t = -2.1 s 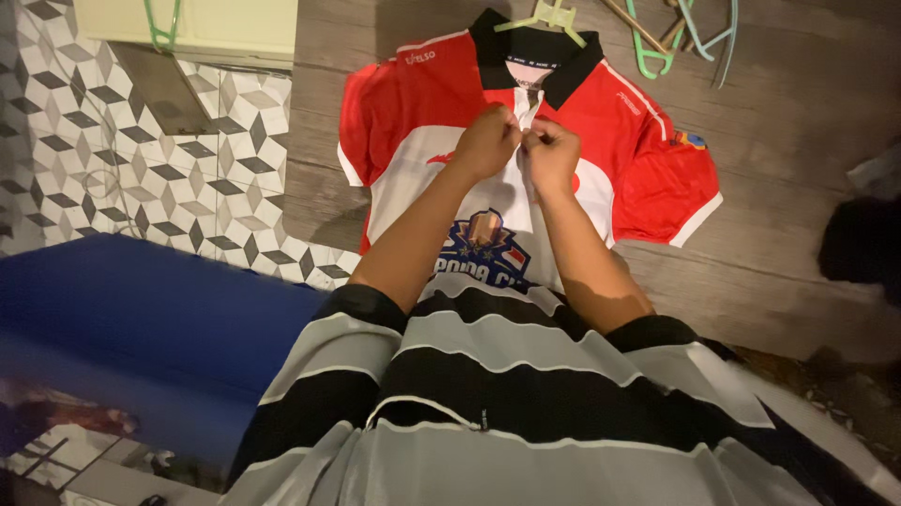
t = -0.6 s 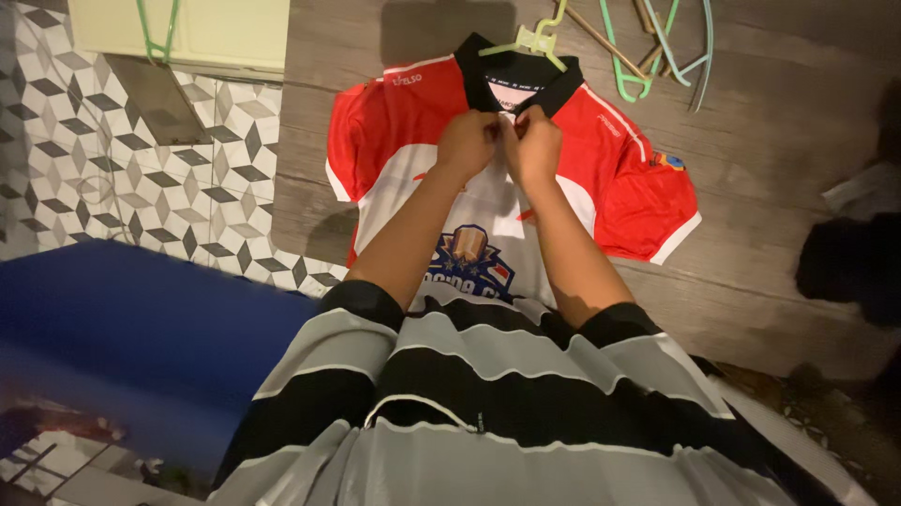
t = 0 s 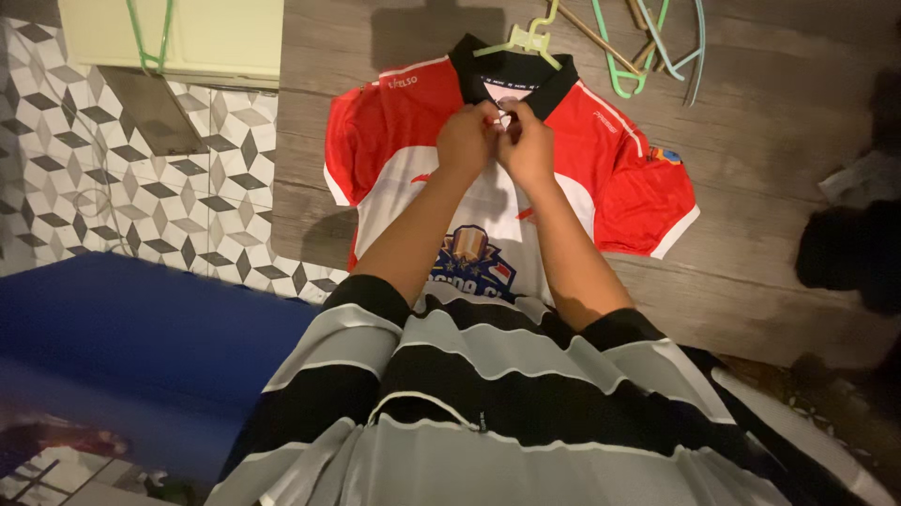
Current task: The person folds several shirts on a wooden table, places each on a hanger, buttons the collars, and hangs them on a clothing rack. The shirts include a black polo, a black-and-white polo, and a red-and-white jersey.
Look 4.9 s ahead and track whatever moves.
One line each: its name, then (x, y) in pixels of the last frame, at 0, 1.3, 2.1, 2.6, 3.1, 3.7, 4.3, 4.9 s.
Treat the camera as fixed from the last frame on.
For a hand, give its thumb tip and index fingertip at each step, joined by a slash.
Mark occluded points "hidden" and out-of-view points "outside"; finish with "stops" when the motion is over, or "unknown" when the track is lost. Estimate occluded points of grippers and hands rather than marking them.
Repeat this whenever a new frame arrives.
red-and-white jersey: (493, 190) (493, 192) (490, 195) (492, 186) (490, 246) (516, 423) outside outside
pale yellow-green hanger: (528, 42) (528, 42) (528, 42) (524, 52) (561, 136) (588, 381) outside outside
left hand: (496, 127)/(493, 125) (501, 125)/(502, 127) (496, 121)/(495, 123) (423, 90)/(413, 68) (415, 157)/(409, 142) (458, 383)/(457, 367) outside outside
right hand: (503, 128)/(505, 112) (518, 128)/(523, 109) (509, 132)/(521, 121) (594, 114)/(594, 100) (623, 207)/(632, 199) (637, 441)/(651, 443) outside outside

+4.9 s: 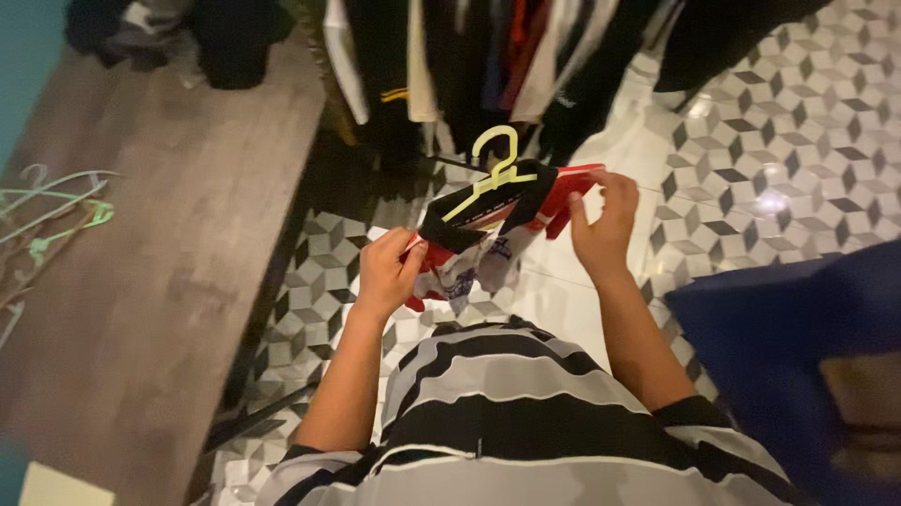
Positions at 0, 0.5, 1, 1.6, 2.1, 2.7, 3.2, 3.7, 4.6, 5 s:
red-and-white jersey: (493, 239) (640, 160) (659, 155) (664, 61) (647, 49) (662, 0) (664, 5) (659, 17) (651, 27) (651, 27)
pale yellow-green hanger: (498, 176) (660, 124) (741, 78) outside outside outside outside outside stops
left hand: (424, 243)/(413, 247) (585, 205)/(578, 206) (660, 141)/(645, 126) (639, 36)/(623, 18) (616, 34)/(606, 33) (619, 42)/(607, 41) (646, 14)/(623, 20) outside outside (485, 47)/(479, 38)
right hand: (574, 195)/(589, 174) (649, 178)/(665, 153) (701, 123)/(695, 116) (698, 21)/(685, 26) outside outside outside outside outside (695, 15)/(700, 8)

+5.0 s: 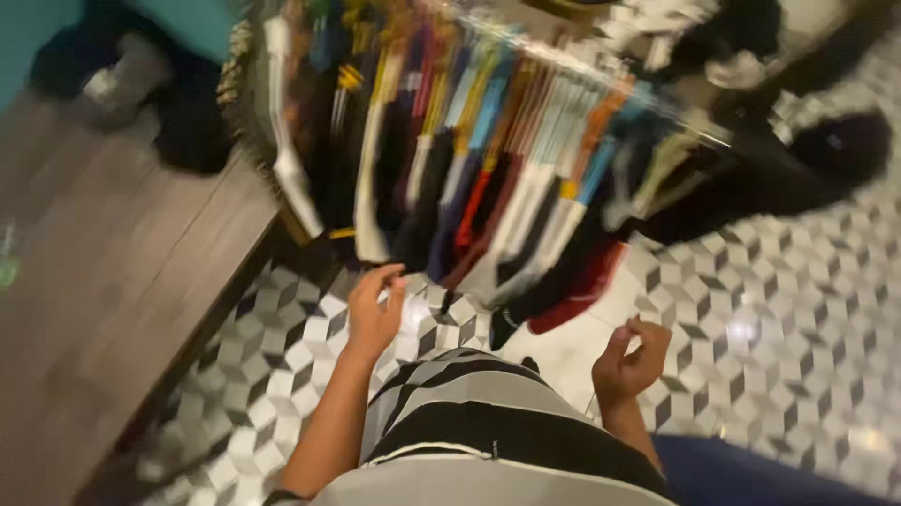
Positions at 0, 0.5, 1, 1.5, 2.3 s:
left hand: (404, 277)/(402, 263) (268, 392)/(252, 376) (196, 462)/(183, 452) (27, 373)/(46, 362) (8, 254)/(25, 252)
right hand: (620, 317)/(626, 311) (390, 335)/(386, 331) (313, 401)/(304, 394) (131, 339)/(127, 326) (91, 70)/(96, 70)

